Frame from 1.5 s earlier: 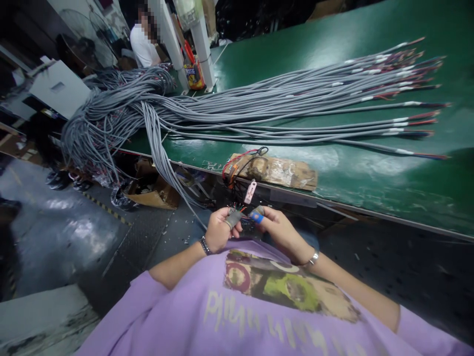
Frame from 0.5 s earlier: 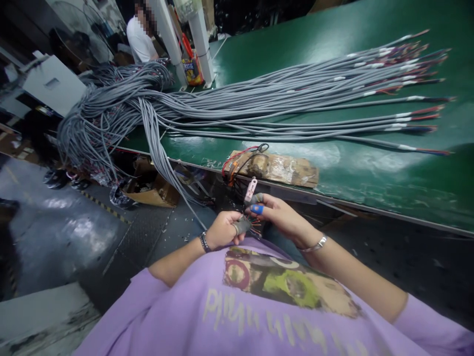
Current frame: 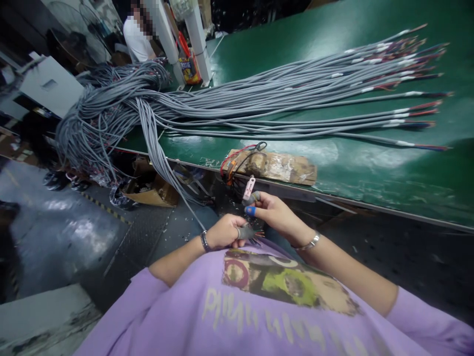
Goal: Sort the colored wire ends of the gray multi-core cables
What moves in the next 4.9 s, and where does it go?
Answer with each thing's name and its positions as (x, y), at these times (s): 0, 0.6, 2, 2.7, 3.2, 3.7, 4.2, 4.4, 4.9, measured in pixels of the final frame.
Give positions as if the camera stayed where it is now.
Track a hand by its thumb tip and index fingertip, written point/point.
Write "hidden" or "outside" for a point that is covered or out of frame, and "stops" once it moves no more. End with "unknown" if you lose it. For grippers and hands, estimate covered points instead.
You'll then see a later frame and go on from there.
left hand: (262, 233)/(245, 238) (252, 212)/(247, 217) (251, 207)/(247, 215) (251, 207)/(248, 214) (253, 208)/(247, 216) (254, 205)/(247, 216) (257, 203)/(248, 215) (255, 204)/(248, 216) (262, 218)/(248, 226)
right hand: (245, 209)/(248, 204) (252, 181)/(252, 192) (252, 181)/(244, 192) (252, 183)/(244, 188) (256, 177)/(243, 188) (252, 180)/(244, 188) (250, 181)/(244, 186) (253, 178)/(244, 189) (249, 204)/(251, 211)

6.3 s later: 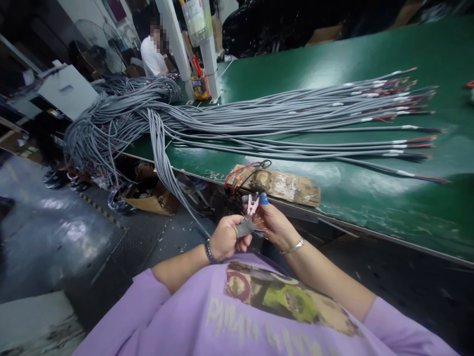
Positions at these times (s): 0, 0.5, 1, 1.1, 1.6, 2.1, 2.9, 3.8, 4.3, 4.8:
left hand: (258, 221)/(251, 231) (259, 226)/(250, 236) (254, 219)/(248, 230) (252, 218)/(247, 229) (254, 218)/(248, 229) (252, 224)/(244, 236) (258, 231)/(250, 240) (259, 232)/(248, 242) (254, 229)/(247, 240) (257, 221)/(251, 228)
right hand: (254, 191)/(247, 202) (263, 191)/(248, 203) (257, 199)/(249, 206) (258, 199)/(254, 208) (254, 197)/(246, 202) (260, 218)/(249, 223) (245, 225)/(249, 229) (245, 224)/(247, 215) (262, 204)/(254, 211) (259, 197)/(249, 210)

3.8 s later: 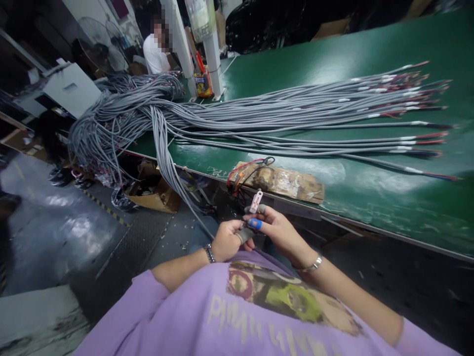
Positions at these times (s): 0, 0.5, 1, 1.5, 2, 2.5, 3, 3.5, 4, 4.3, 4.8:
left hand: (261, 229)/(250, 238) (256, 225)/(249, 236) (259, 217)/(253, 225) (259, 218)/(253, 227) (258, 217)/(251, 226) (259, 216)/(253, 225) (257, 218)/(250, 229) (262, 225)/(251, 234) (260, 222)/(250, 232) (266, 231)/(252, 238) (255, 221)/(248, 232)
right hand: (247, 221)/(249, 212) (265, 201)/(257, 208) (262, 194)/(251, 207) (263, 192)/(249, 202) (260, 193)/(251, 200) (260, 193)/(244, 200) (260, 192)/(252, 201) (250, 217)/(252, 219) (250, 220)/(254, 223) (248, 217)/(254, 221) (254, 212)/(254, 218)

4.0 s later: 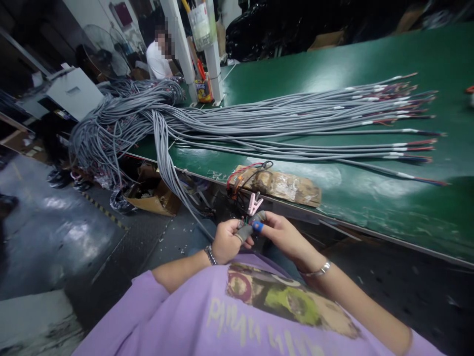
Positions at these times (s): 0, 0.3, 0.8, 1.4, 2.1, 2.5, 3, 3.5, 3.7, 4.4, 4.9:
bunch of gray multi-core cables: (173, 183) (173, 182) (174, 183) (174, 183) (174, 182) (172, 183) (177, 177) (196, 193) (197, 192) (202, 186) (197, 189)
left hand: (259, 225)/(249, 235) (265, 234)/(251, 241) (254, 224)/(247, 235) (251, 223)/(247, 234) (256, 217)/(249, 228) (253, 220)/(245, 231) (243, 230)/(234, 229) (245, 233)/(238, 230) (246, 227)/(237, 223) (246, 230)/(237, 226) (234, 230)/(237, 229)
right hand: (249, 223)/(253, 226) (247, 220)/(253, 225) (253, 215)/(253, 221) (254, 213)/(254, 220) (259, 194)/(248, 206) (264, 213)/(251, 219) (233, 221)/(236, 222) (234, 224)/(235, 219) (238, 220)/(239, 208) (237, 221)/(237, 216) (242, 224)/(243, 222)

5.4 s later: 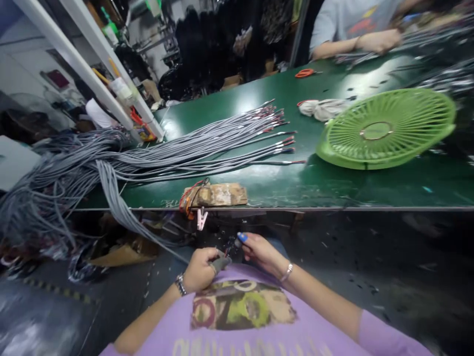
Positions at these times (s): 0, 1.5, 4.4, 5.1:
bunch of gray multi-core cables: (130, 222) (125, 232) (140, 224) (140, 224)
black test probe with red wire: hidden hidden (400, 296) (316, 262)
left hand: (231, 261)/(228, 269) (213, 242)/(216, 253) (318, 241)/(329, 213) (331, 262)/(314, 261)
right hand: (235, 236)/(240, 245) (212, 242)/(221, 246) (412, 307)/(397, 268) (360, 281)/(351, 276)

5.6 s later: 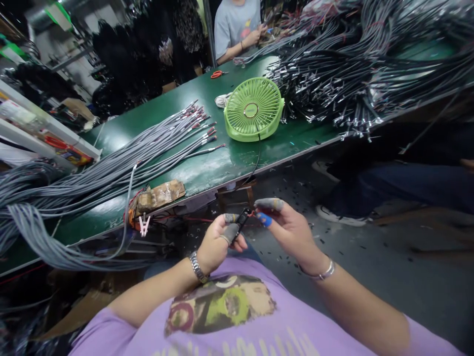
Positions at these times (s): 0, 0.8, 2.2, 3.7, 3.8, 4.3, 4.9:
black test probe with red wire: (239, 224) (241, 224) (232, 225) (237, 228) (239, 229) (241, 232) (241, 238)
left hand: (242, 222)/(240, 222) (243, 219)/(238, 226) (235, 219)/(230, 227) (240, 228)/(235, 231) (249, 244)/(237, 223) (239, 236)/(240, 236) (240, 245)/(244, 245)
right hand: (257, 214)/(255, 207) (259, 226)/(256, 222) (252, 228)/(255, 222) (243, 229)/(243, 233) (244, 230)/(246, 236) (252, 224)/(252, 224) (246, 230)/(245, 227)

